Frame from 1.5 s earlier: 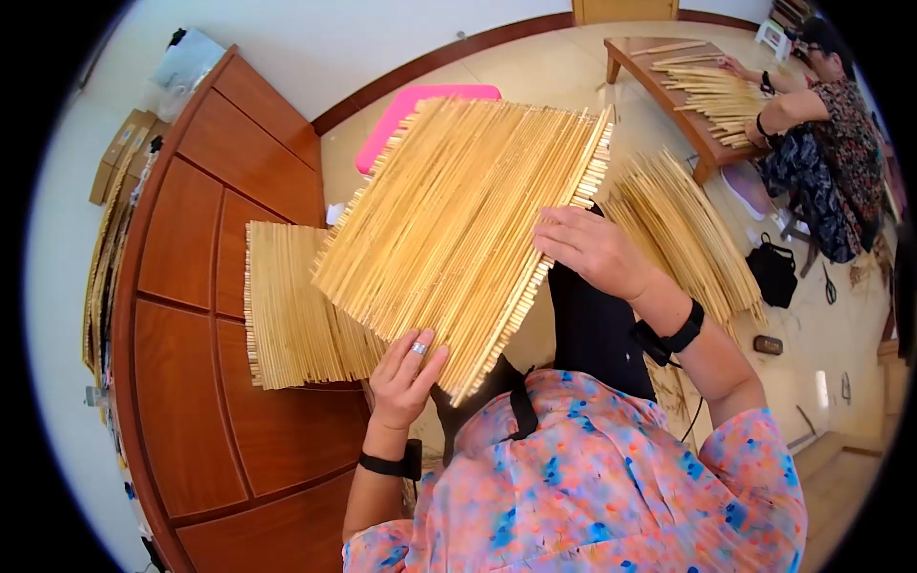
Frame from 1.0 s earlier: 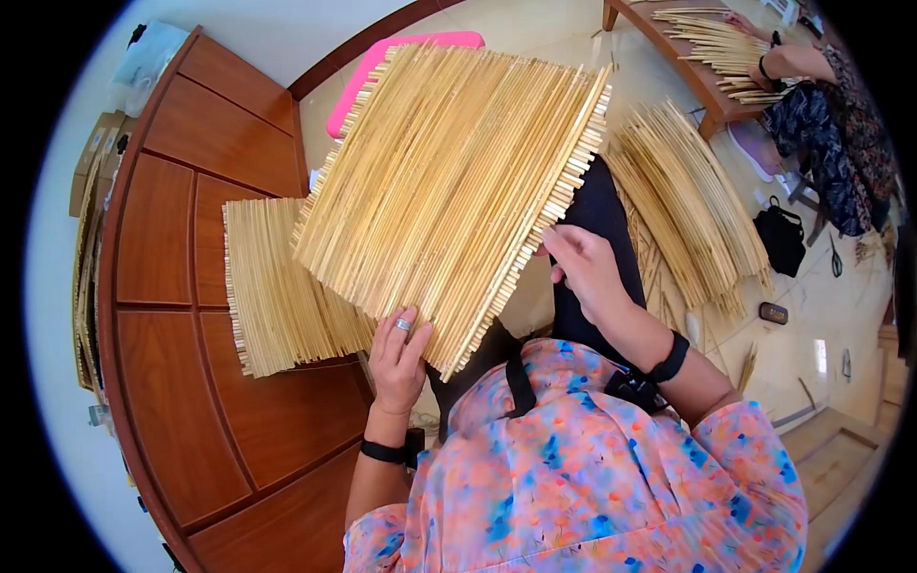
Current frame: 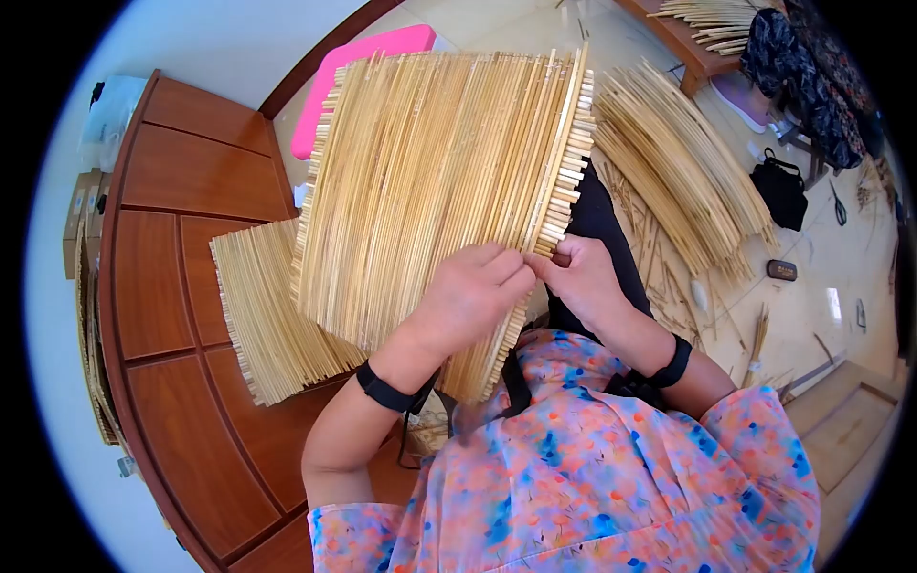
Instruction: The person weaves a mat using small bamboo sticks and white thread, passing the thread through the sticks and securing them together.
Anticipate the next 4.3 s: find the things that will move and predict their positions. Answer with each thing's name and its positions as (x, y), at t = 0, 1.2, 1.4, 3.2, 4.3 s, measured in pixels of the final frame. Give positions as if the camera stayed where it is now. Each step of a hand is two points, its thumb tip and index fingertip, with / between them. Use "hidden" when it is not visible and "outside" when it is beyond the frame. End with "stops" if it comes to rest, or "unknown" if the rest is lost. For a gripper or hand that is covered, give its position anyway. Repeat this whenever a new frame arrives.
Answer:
bamboo stick mat: (441, 203) (439, 208) (440, 209) (435, 221) (435, 213)
needle with white thread: hidden hidden hidden (381, 194) (415, 268)
right hand: (524, 259)/(524, 258) (525, 252)/(535, 260) (525, 257)/(535, 262) (521, 261)/(540, 274) (522, 259)/(531, 272)

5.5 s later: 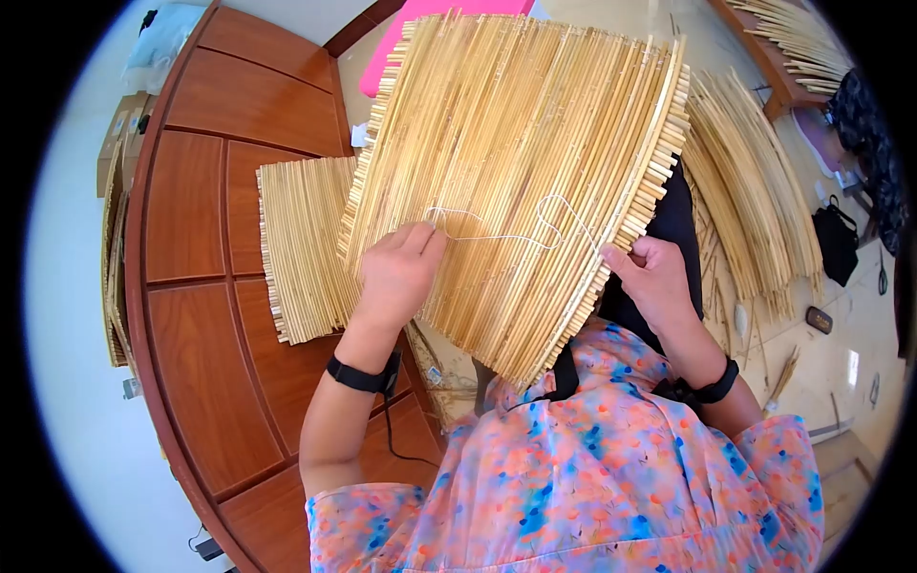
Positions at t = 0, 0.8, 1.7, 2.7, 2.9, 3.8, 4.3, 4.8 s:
needle with white thread: (516, 233) (508, 248) (498, 267) (556, 238) (560, 238) (564, 231) stops
left hand: (431, 246)/(439, 235) (425, 276)/(436, 204) (417, 305)/(456, 257) (547, 288)/(538, 284) (539, 285)/(542, 274) (552, 276)/(558, 268) (549, 277)/(554, 271) (552, 278)/(553, 275)
right hand: (601, 252)/(605, 260) (601, 249)/(600, 256) (602, 249)/(605, 267) stops

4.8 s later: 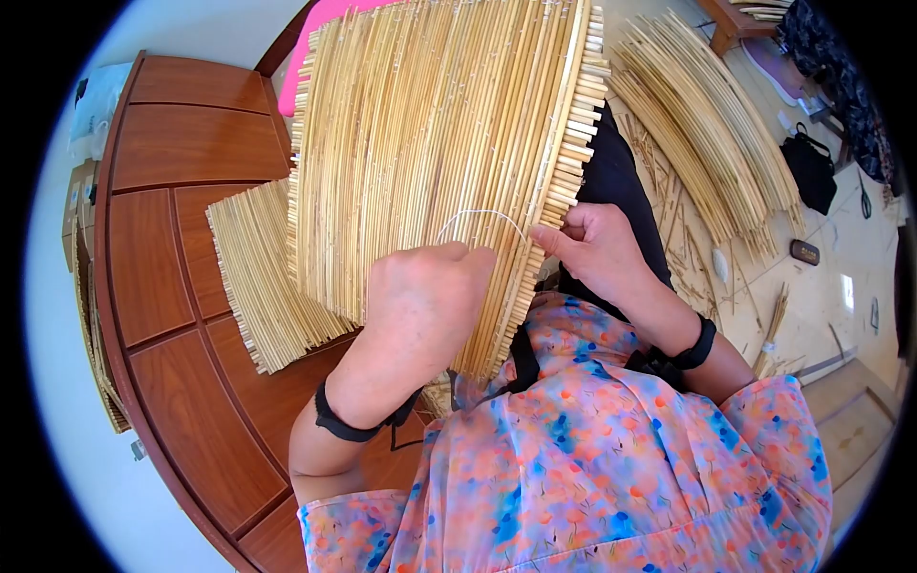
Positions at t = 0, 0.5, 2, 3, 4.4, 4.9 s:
bamboo stick mat: (438, 165) (440, 163) (440, 163) (330, 123) (329, 293) (309, 317)
needle with white thread: (480, 219) (483, 219) (500, 220) (414, 255) (356, 400) (340, 423)
left hand: (474, 273)/(474, 270) (476, 271)/(472, 271) (488, 263)/(485, 266) (329, 245)/(356, 195) (332, 374)/(329, 373) (319, 394)/(313, 397)
right hand: (531, 236)/(547, 249) (531, 235)/(543, 245) (531, 235)/(546, 246) outside/(657, 110) (475, 430)/(390, 364) (412, 435)/(341, 377)

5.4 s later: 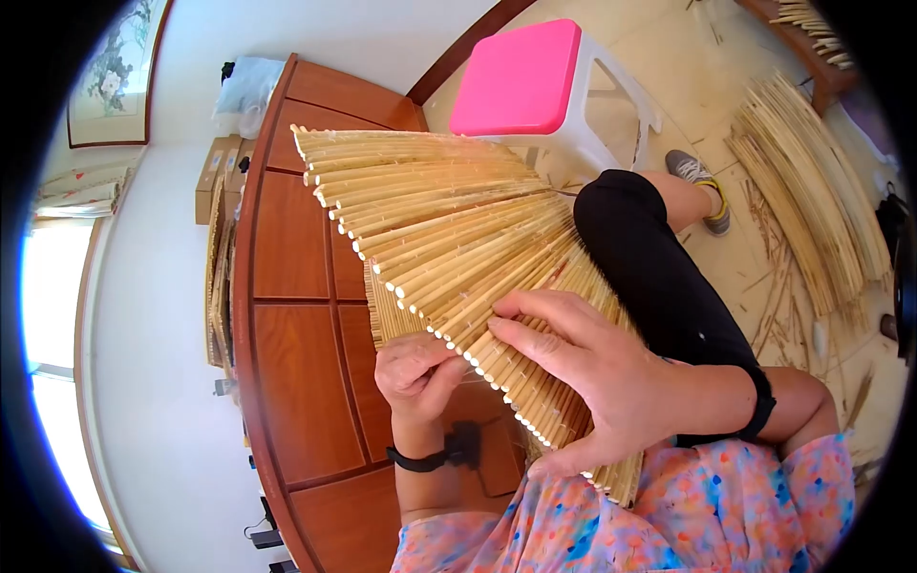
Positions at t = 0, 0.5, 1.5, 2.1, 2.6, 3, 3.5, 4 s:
bamboo stick mat: (484, 265) (492, 273) (464, 282) (462, 270) (464, 268) (467, 267) (466, 271) (467, 262)
needle with white thread: (483, 361) (504, 322) (503, 368) (480, 382) (477, 382) hidden hidden hidden
left hand: (461, 353)/(460, 347) (491, 340)/(505, 317) (467, 365)/(468, 348) (460, 357)/(456, 351) (464, 359)/(458, 355) (466, 358)/(462, 352) (461, 357)/(458, 359) (465, 349)/(443, 340)
right hand: (533, 459)/(507, 329) (575, 435)/(535, 285) (529, 446)/(492, 316) (512, 439)/(480, 324) (519, 436)/(485, 318) (520, 435)/(486, 322) (522, 435)/(490, 327) (527, 435)/(495, 325)

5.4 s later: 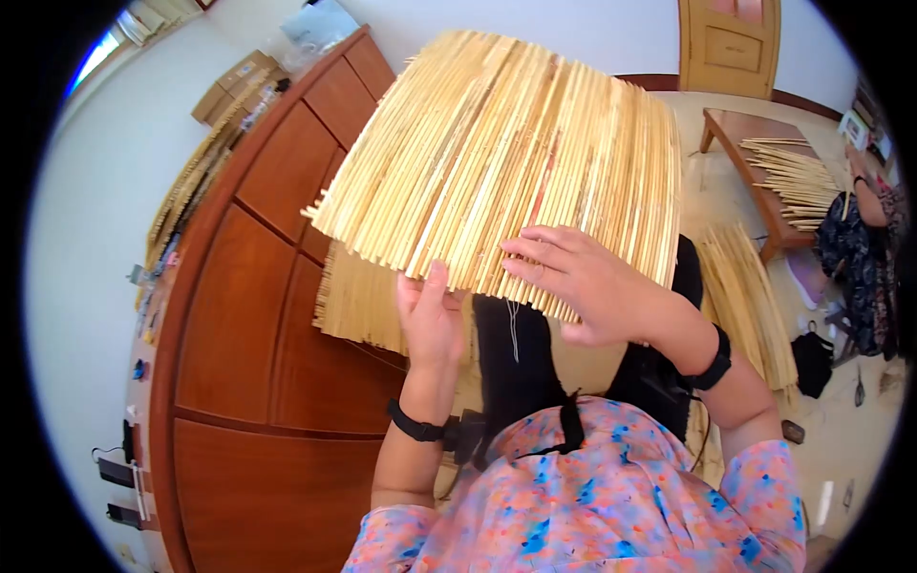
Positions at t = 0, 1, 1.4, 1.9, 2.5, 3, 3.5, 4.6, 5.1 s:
bamboo stick mat: (513, 175) (552, 230) (558, 225) (565, 220) (572, 224) (582, 224) (573, 235) (570, 246) (570, 248)
needle with white thread: (513, 327) hidden hidden hidden hidden hidden hidden (543, 199) (534, 242)
left hand: (438, 263)/(427, 238) (544, 354)/(553, 347) (573, 294)/(577, 276) (561, 263)/(564, 262) (582, 296)/(572, 292) (595, 298)/(585, 294) (602, 282)/(589, 282) (453, 90)/(475, 101) (584, 285)/(594, 270)
right hand: (563, 319)/(512, 264) (579, 291)/(576, 311) (580, 300)/(578, 310) (583, 301)/(582, 322) (583, 306)/(583, 324) (595, 305)/(593, 325) (609, 294)/(604, 318) (614, 293)/(616, 320) (616, 293)/(613, 320)

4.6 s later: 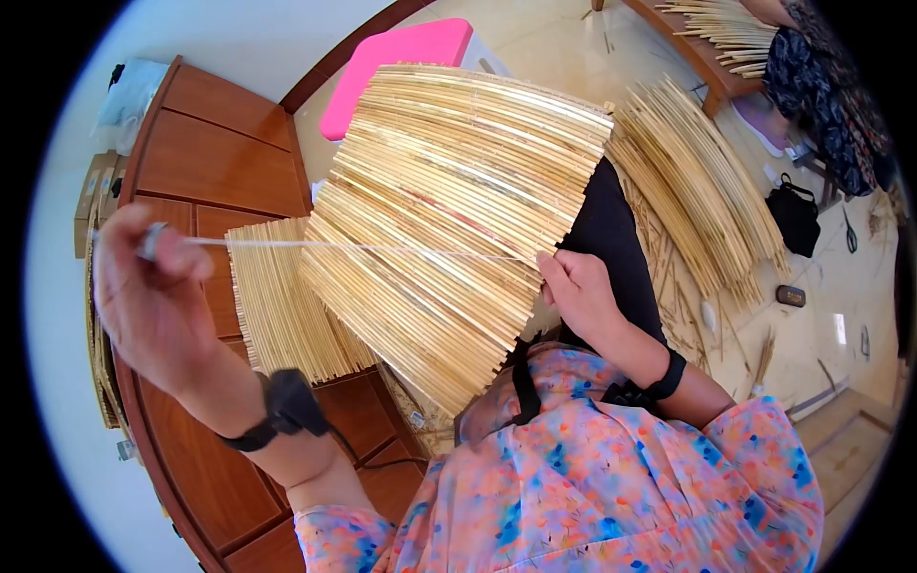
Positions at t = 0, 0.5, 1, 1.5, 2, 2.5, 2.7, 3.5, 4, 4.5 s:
bamboo stick mat: (456, 218) (457, 221) (458, 216) (452, 213) (455, 225) (454, 225) (452, 226) (456, 235) (452, 237) (448, 240)
needle with white thread: (351, 246) (401, 251) (422, 244) (467, 249) (515, 256) (466, 255) (458, 258) (452, 287) (451, 290) (449, 281)
left hand: (130, 228)/(166, 203) (491, 273)/(496, 250) (514, 263)/(510, 279) (523, 266)/(518, 288) (501, 243)/(496, 270) (516, 281)/(508, 297) (513, 295)/(506, 304) (410, 262)/(416, 239) (405, 250)/(403, 247) (390, 246)/(384, 240)

